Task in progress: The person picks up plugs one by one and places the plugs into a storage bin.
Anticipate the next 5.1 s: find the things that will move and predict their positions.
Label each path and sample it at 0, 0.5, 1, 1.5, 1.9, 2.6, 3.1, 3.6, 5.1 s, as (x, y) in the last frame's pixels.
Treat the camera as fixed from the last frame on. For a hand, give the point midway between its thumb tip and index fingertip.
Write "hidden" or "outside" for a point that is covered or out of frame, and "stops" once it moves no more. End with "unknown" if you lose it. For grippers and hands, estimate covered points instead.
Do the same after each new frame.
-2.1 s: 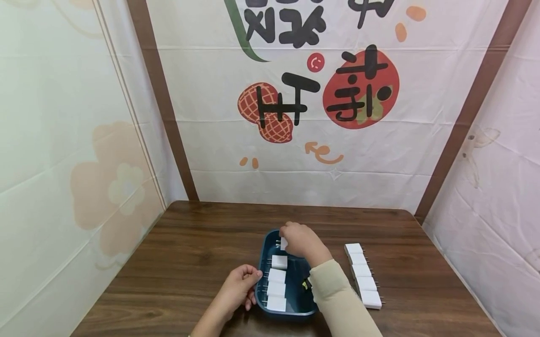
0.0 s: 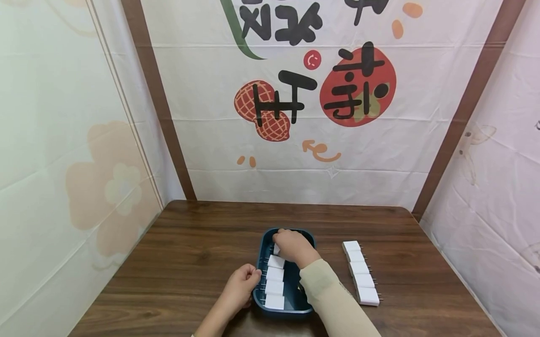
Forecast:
right hand: (266, 248) (265, 248) (265, 248) (265, 246) (265, 244) (263, 233) (272, 235) (285, 240) (322, 235)

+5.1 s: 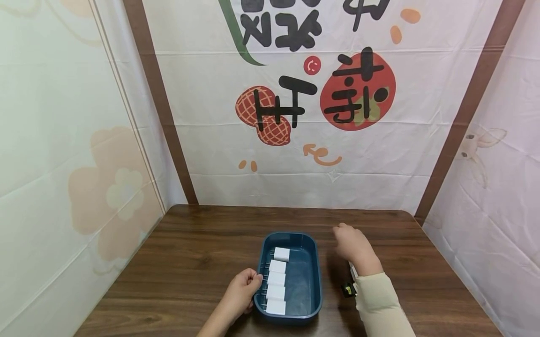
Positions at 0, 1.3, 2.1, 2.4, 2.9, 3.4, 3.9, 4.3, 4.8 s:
right hand: (323, 239) (332, 246) (337, 244) (337, 245) (337, 245) (336, 245) (335, 246) (335, 245) (332, 243)

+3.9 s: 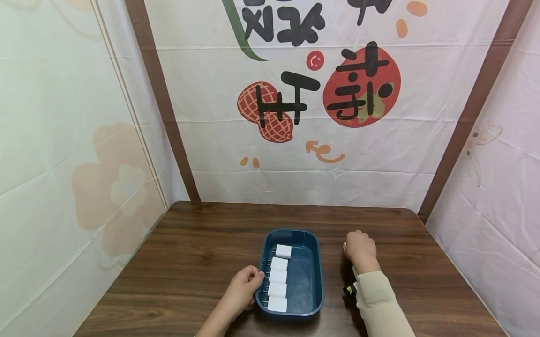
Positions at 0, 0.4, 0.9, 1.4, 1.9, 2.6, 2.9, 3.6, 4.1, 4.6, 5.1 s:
white plug adapter: (345, 247) (343, 245) (341, 241) (337, 238) (330, 234) (321, 236) (317, 237) (308, 243) (305, 244) (302, 245) (300, 248)
right hand: (337, 244) (337, 242) (334, 240) (330, 238) (321, 234) (311, 236) (306, 238) (296, 242) (294, 244) (290, 244) (289, 246)

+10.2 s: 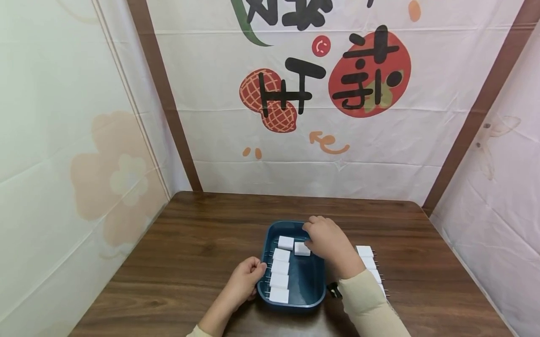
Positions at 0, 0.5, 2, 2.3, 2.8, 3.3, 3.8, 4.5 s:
right hand: (294, 236) (305, 236) (341, 248) (346, 250) stops

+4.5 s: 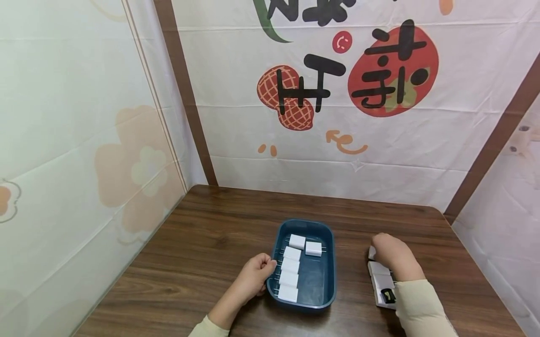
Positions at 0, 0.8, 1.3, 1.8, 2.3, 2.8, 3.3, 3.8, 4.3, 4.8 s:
white plug adapter: (373, 252) (369, 247) (361, 244) (352, 244) (342, 247) (330, 251) (321, 253) (314, 254) (309, 257) (310, 261)
right hand: (362, 252) (358, 247) (350, 246) (341, 245) (331, 247) (321, 252) (311, 254) (303, 255) (298, 258) (299, 260)

